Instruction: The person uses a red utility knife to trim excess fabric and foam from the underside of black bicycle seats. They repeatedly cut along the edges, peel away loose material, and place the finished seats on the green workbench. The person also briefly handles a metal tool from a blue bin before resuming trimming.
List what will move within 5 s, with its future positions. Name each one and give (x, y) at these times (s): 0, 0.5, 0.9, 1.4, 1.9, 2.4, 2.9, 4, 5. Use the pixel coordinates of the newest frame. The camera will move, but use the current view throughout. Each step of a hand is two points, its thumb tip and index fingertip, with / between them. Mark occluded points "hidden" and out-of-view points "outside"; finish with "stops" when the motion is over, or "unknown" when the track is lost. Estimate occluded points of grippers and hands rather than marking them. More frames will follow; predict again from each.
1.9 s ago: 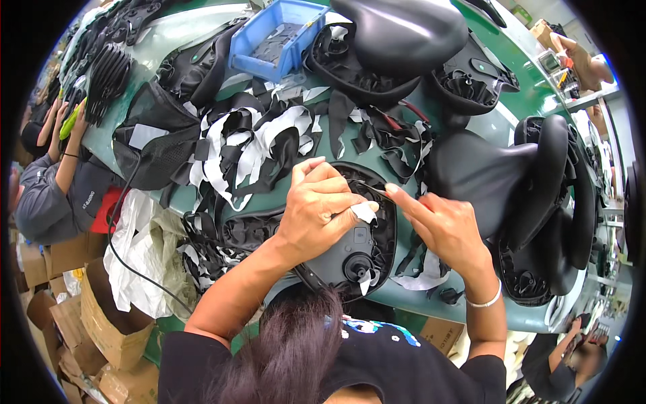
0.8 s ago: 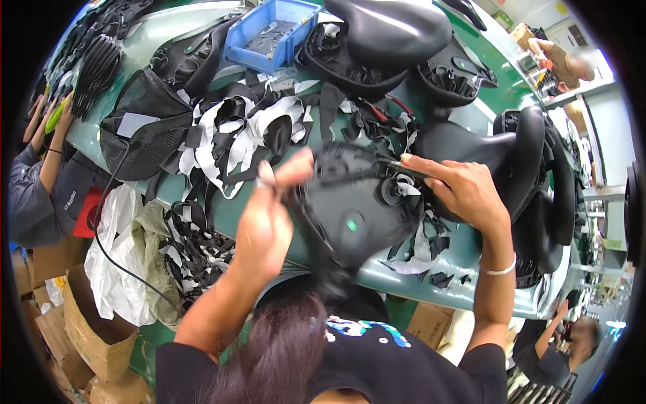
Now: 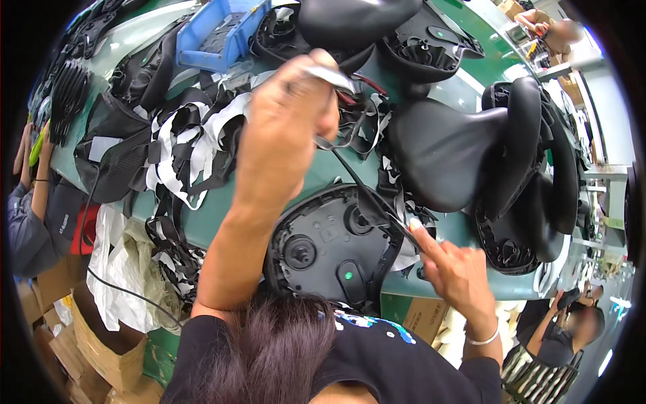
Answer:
red utility knife: (412, 237) (410, 244) (401, 228) (421, 31) (327, 274) (396, 187) (399, 207) (381, 208) (413, 211)
black bicycle seat with green sticker: (335, 252) (336, 250) (326, 259) outside outside hidden hidden hidden hidden
black bicycle seat: (355, 16) (355, 16) (355, 16) (359, 4) (287, 176) (289, 179) (280, 214) (304, 227) (322, 203)
black and white fabric strip: (331, 141) (331, 207) (254, 142) hidden hidden hidden hidden hidden hidden
black and white fabric strip: hidden hidden hidden hidden hidden hidden hidden (353, 138) (26, 180)
left hand: (328, 72)/(345, 93) (314, 203)/(288, 185) (253, 175)/(228, 139) outside (251, 111)/(275, 111) (311, 118)/(305, 102) (248, 167)/(239, 152) (326, 156)/(336, 135) (61, 149)/(58, 124)
right hand: (430, 260)/(415, 227) (404, 255)/(410, 220) (374, 254)/(410, 206) (405, 24)/(408, 14) (347, 264)/(339, 253) (409, 207)/(379, 178) (368, 229)/(387, 182) (392, 232)/(388, 193) (432, 225)/(416, 191)

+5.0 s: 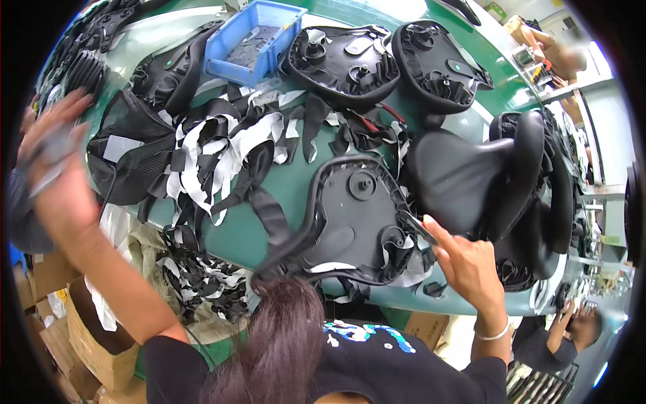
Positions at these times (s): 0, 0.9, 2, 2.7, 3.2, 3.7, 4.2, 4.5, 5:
red utility knife: (426, 233) (391, 272) (398, 216) (480, 113) (465, 186) (411, 224) (416, 274) (450, 193) (403, 226)
black bicycle seat: (351, 222) (356, 234) (344, 240) (333, 12) outside hidden hidden hidden hidden
black bicycle seat with green sticker: (438, 67) (438, 67) (438, 67) (438, 67) (371, 142) (320, 211) (312, 240) (320, 237) (331, 240)
black and white fabric strip: (53, 162) (389, 234) (363, 186) hidden hidden hidden hidden hidden hidden
black and white fabric strip: hidden hidden hidden hidden hidden hidden hidden (404, 221) (368, 198)
left hand: (93, 137)/(91, 109) (351, 254)/(302, 206) (355, 172)/(356, 180) (278, 18)/(292, 32) (306, 93)/(338, 106) (346, 160)/(318, 141) (287, 195)/(274, 178) (279, 203)/(247, 174) (374, 212)/(369, 210)
right hand: (442, 247)/(431, 216) (385, 289)/(402, 262) (412, 244)/(407, 206) (472, 111)/(475, 103) (445, 194)/(448, 177) (419, 242)/(409, 218) (396, 283)/(412, 254) (423, 209)/(436, 179) (414, 250)/(411, 219)

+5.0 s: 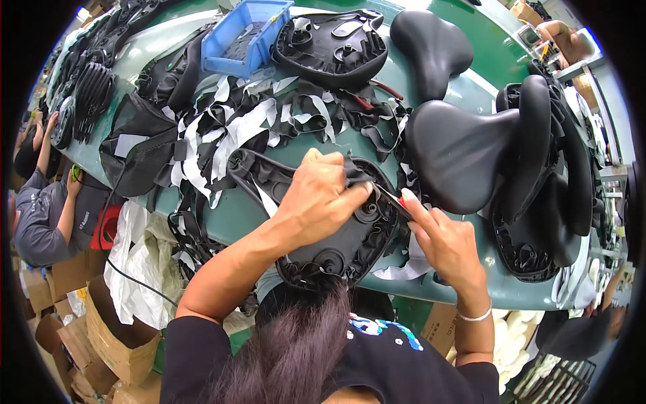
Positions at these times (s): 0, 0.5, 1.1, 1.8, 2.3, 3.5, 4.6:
red utility knife: (401, 205) (401, 180) (413, 174) (433, 238) (428, 190) (430, 146) (421, 197)
black bicycle seat with green sticker: (325, 224) (330, 199) (341, 223) (362, 236) (339, 200) (304, 168) outside
black bicycle seat with green sticker: (329, 46) (329, 46) (329, 46) (329, 46) (329, 46) (329, 46) (310, 202)
black and white fabric strip: (355, 176) (363, 128) (225, 189) (404, 111) hidden hidden hidden
left hand: (362, 190)/(359, 188) (357, 128)/(339, 133) (117, 192)/(157, 227) (381, 80)/(390, 97) (361, 207)/(337, 206) (267, 100)/(279, 109) (316, 143)/(316, 137)
right hand: (416, 232)/(407, 196) (415, 215)/(413, 177) (436, 184)/(410, 163) (441, 262)/(443, 224) (398, 207)/(433, 175) (414, 143)/(419, 130) (415, 214)/(418, 192)

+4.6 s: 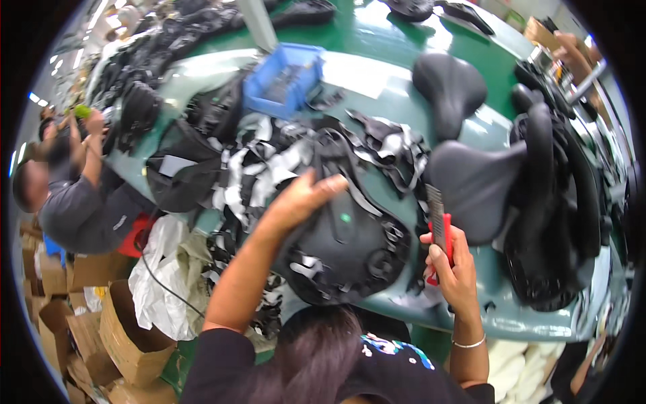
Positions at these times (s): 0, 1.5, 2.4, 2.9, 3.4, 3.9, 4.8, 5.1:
red utility knife: (439, 232) (268, 176) (295, 171) (295, 169) (284, 165) (272, 131) (530, 68) (507, 149)
red-handled metal pliers: hidden (376, 126) (357, 148) (353, 155) (336, 142) (372, 110) (379, 103) (379, 103)
smooth black bicycle seat: (526, 99) (526, 99) (526, 99) (526, 99) (526, 99) (526, 99) (490, 45) (457, 106)
left hand: (349, 181)/(350, 175) (263, 166)/(285, 176) (298, 203)/(302, 190) (299, 196)/(301, 180) (282, 187)/(292, 177) (270, 132)/(285, 114) (314, 205)/(295, 196) (302, 199)/(283, 187)
right hand: (433, 248)/(436, 228) (387, 146)/(391, 132) (359, 175)/(357, 146) (364, 187)/(358, 158) (327, 161)/(340, 167) (347, 125)/(358, 101) (510, 55)/(519, 55) (488, 133)/(493, 121)

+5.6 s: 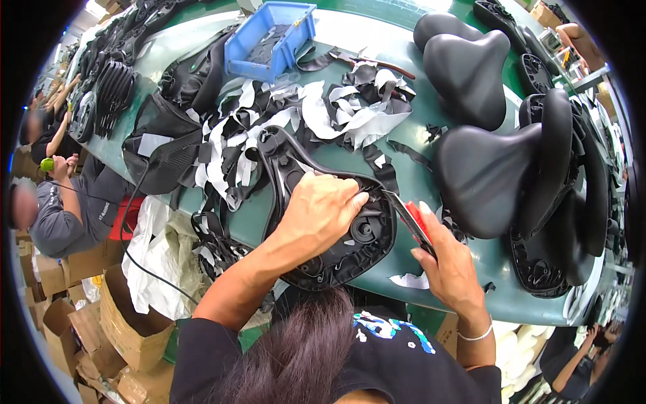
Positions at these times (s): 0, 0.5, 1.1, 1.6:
red utility knife: (416, 222) (414, 226) (386, 215) (418, 228)
black bicycle seat with green sticker: (328, 224) (329, 224) (311, 211) (318, 225)
black and white fabric strip: (365, 189) (353, 194) (369, 230) (356, 192)
left hand: (366, 201)/(344, 204) (337, 191)/(320, 214) (369, 310)/(356, 301) (360, 198)/(342, 191)
right hand: (416, 250)/(423, 205) (420, 250)/(402, 212) (403, 257)/(397, 221) (409, 249)/(416, 209)

